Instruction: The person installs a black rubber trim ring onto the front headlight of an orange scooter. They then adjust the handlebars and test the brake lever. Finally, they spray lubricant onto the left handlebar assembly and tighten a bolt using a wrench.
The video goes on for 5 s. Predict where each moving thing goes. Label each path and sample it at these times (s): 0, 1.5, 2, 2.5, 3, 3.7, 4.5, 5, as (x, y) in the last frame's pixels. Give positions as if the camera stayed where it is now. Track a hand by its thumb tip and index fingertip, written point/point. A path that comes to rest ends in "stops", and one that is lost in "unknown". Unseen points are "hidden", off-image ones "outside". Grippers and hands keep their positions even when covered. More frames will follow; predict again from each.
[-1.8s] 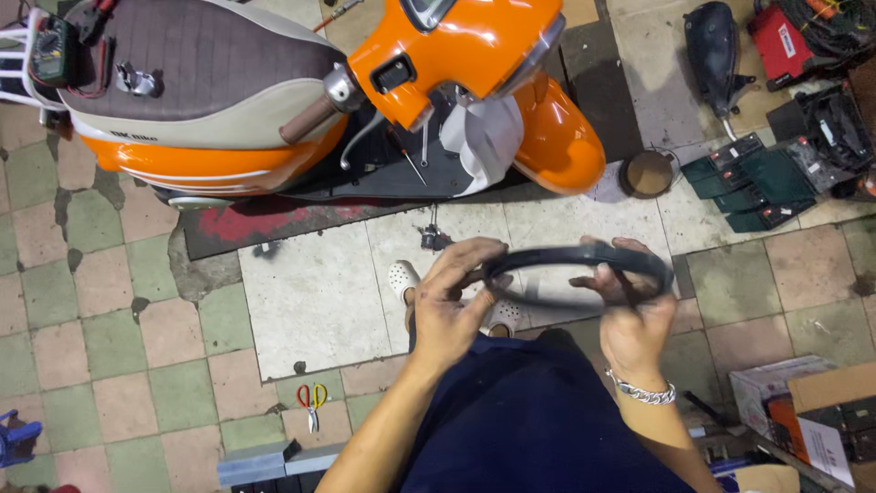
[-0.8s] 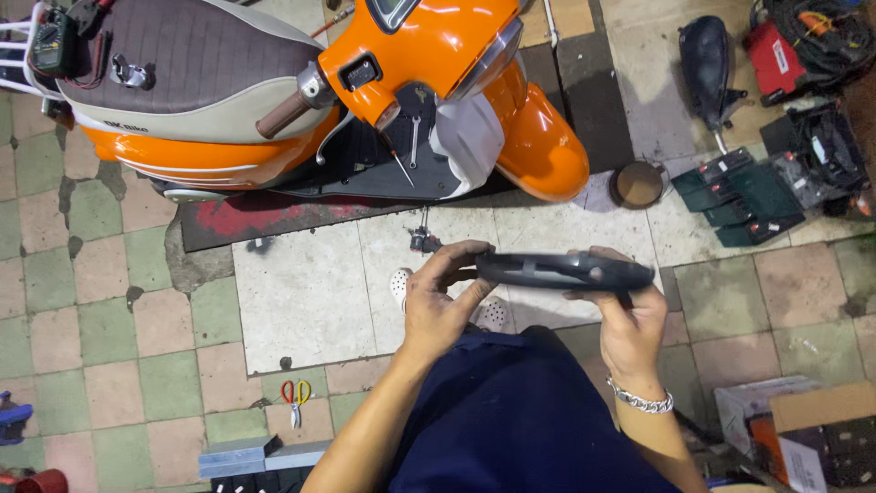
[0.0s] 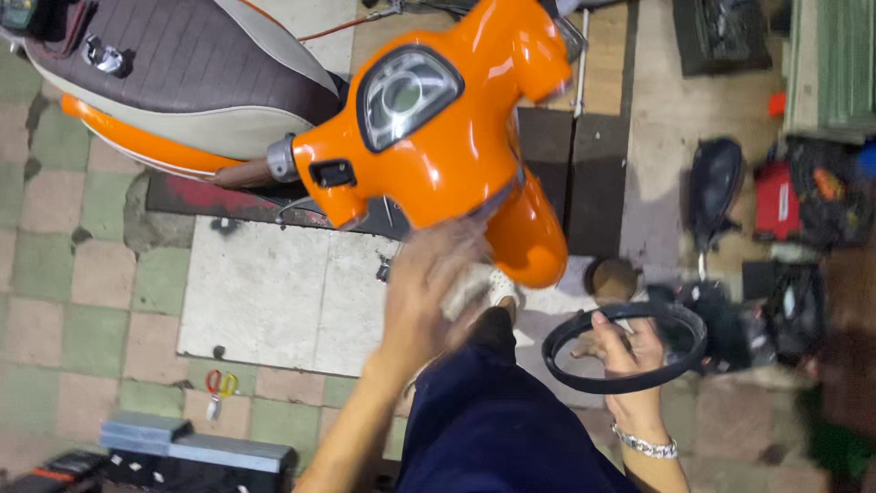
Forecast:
black rubber trim ring: (624, 348) (541, 91) (537, 92) (530, 86) (548, 87) (550, 84) (552, 91) (545, 83)
left hand: (489, 298)/(475, 239) (562, 117)/(536, 120) (546, 119)/(521, 123) (536, 125)/(513, 124) (543, 137)/(528, 130) (535, 136)/(521, 137) (533, 135)/(516, 141) (538, 132)/(505, 136)
right hand: (597, 317)/(603, 304) (542, 64)/(534, 60) (545, 72)/(530, 68) (539, 69)/(521, 56) (562, 40)/(554, 28) (566, 17)/outside (567, 29)/(552, 11) (564, 38)/(549, 22)

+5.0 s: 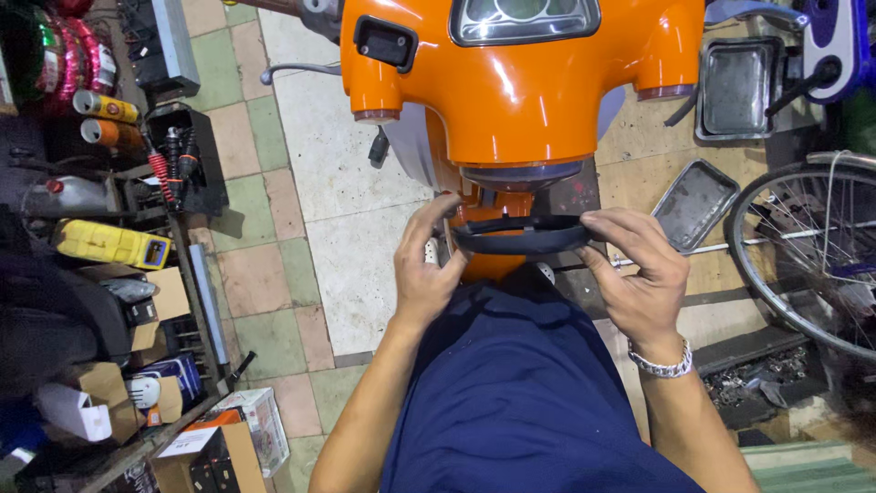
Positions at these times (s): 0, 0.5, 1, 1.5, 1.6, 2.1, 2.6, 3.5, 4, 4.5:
black rubber trim ring: (521, 236) (522, 225) (526, 205) (528, 209) (528, 208) (513, 228) (506, 241) (535, 203) (542, 196) (542, 202)
left hand: (468, 242)/(453, 202) (475, 236)/(465, 210) (479, 221)/(463, 197) (475, 225)/(459, 206) (475, 222)/(459, 203) (456, 236)/(446, 214) (470, 226)/(453, 200) (482, 220)/(469, 191) (491, 217)/(479, 190) (487, 215)/(477, 195)
right hand: (581, 247)/(590, 221) (572, 239)/(589, 201) (576, 215)/(594, 188) (576, 216)/(596, 187) (575, 215)/(595, 186) (580, 231)/(598, 193) (571, 237)/(579, 215) (590, 213)/(608, 185) (595, 200)/(614, 170) (598, 210)/(618, 182)

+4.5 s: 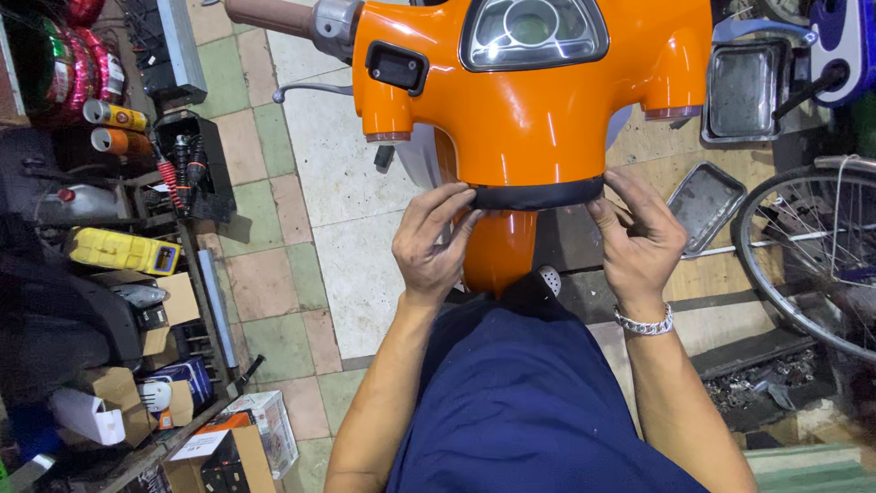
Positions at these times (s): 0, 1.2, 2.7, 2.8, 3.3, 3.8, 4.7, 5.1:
black rubber trim ring: (535, 196) (553, 204) (564, 244) (565, 235) (563, 211) (554, 240) (585, 218) (605, 216)
orange scooter handlebar with speedometer: (534, 75) (563, 81) (545, 133) (545, 127) (543, 106) (522, 151) (569, 113) (581, 111)
left hand: (481, 212)/(469, 193) (492, 215)/(522, 117) (515, 239)/(517, 228) (522, 238)/(516, 222) (519, 224)/(526, 218) (485, 236)/(500, 224) (521, 194)/(567, 168) (538, 184)/(570, 168)
right hand: (591, 201)/(609, 172) (603, 213)/(610, 139) (660, 229)/(586, 191) (664, 216)/(591, 183) (660, 198)/(608, 181) (491, 199)/(521, 103) (530, 123)/(556, 33) (570, 81)/(594, 33)

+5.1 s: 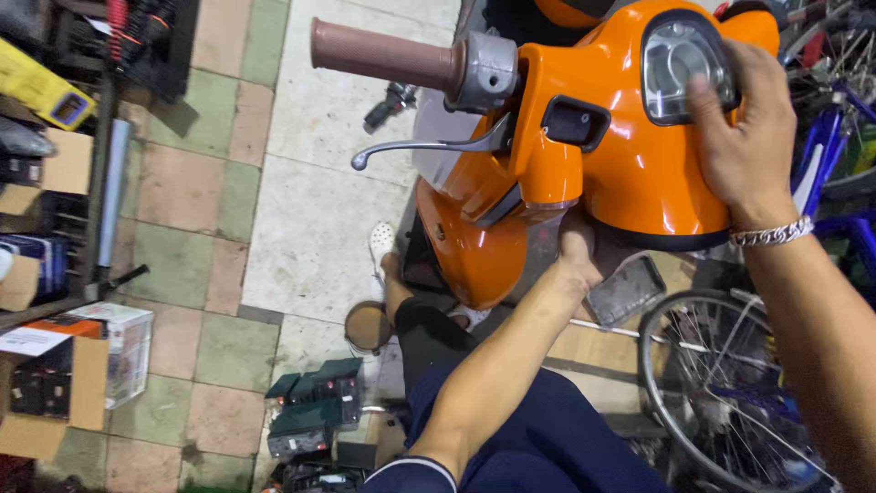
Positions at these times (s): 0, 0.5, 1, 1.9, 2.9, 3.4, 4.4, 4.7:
black rubber trim ring: (657, 240) (552, 256) (344, 184) stops
orange scooter handlebar with speedometer: (673, 123) (572, 146) (583, 125) outside (416, 64) (435, 83) (420, 82) (425, 82)
left hand: (587, 187)/(624, 178) (533, 241)/(465, 211) (506, 246)/(456, 219) (700, 144)/(669, 134) (687, 150)/(615, 226) (652, 199)/(630, 254) (657, 159)/(635, 222) (663, 152)/(648, 214)
right hand: (687, 88)/(728, 42) (603, 231)/(601, 201) (671, 263)/(705, 228) (786, 84)/(792, 54) (666, 38)/(636, 44) outside outside outside

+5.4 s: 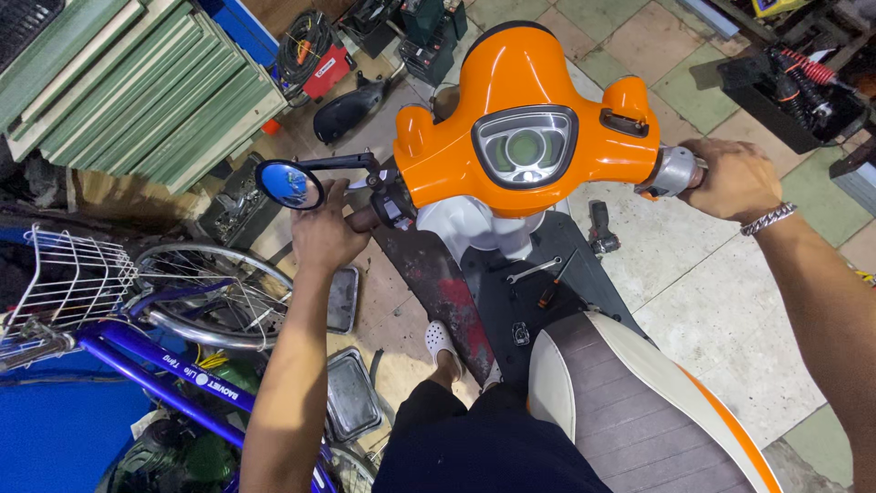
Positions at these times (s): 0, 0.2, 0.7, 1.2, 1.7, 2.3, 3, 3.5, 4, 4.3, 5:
orange scooter handlebar with speedometer: (521, 123) (520, 124) (508, 127) (302, 232) (302, 232) (302, 232) (302, 232) (302, 232) (302, 232) (302, 232) (293, 259)
silver brake lever: hidden hidden hidden hidden hidden (507, 123) (507, 123) (507, 123) (426, 222) (430, 206) (433, 195)
left hand: (369, 226)/(341, 180) (369, 228)/(343, 183) (367, 225)/(339, 182) (342, 191)/(372, 157) (282, 218)/(322, 208) (401, 145)/(429, 162) (332, 154)/(375, 202) (430, 189)/(443, 208) (430, 214)/(437, 217) (427, 199)/(429, 210) (392, 217)/(394, 226)
right hand: (676, 191)/(682, 148) (673, 192)/(677, 157) (651, 188)/(709, 148) (510, 170)/(533, 169) (437, 178)/(466, 162) (376, 168)/(425, 167) (312, 234)/(314, 248) (294, 163)/(276, 174) (409, 210)/(415, 228) (400, 205)/(403, 222) (410, 221)/(411, 222)

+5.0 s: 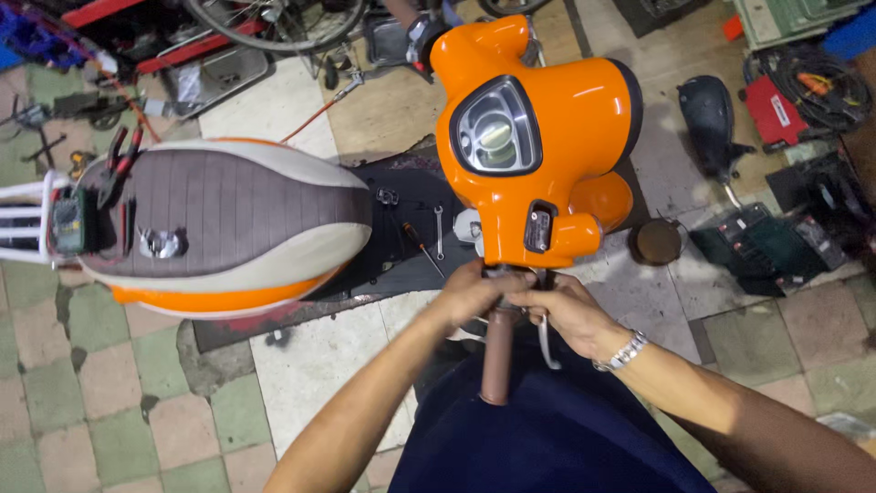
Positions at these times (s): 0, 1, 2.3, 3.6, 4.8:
orange scooter handlebar with speedometer: (527, 126) (532, 115) (584, 136) (582, 142) (574, 140)
silver brake lever: (543, 333) (563, 322) (596, 315) (617, 304) (607, 318)
left hand: (528, 279)/(521, 270) (533, 256)/(530, 250) (569, 353)/(588, 341) (580, 355)/(603, 329) (577, 360)/(588, 329)
right hand: (518, 294)/(518, 293) (521, 291)/(530, 284) (567, 382)/(661, 337) (570, 385)/(675, 342) (606, 268)/(590, 252)

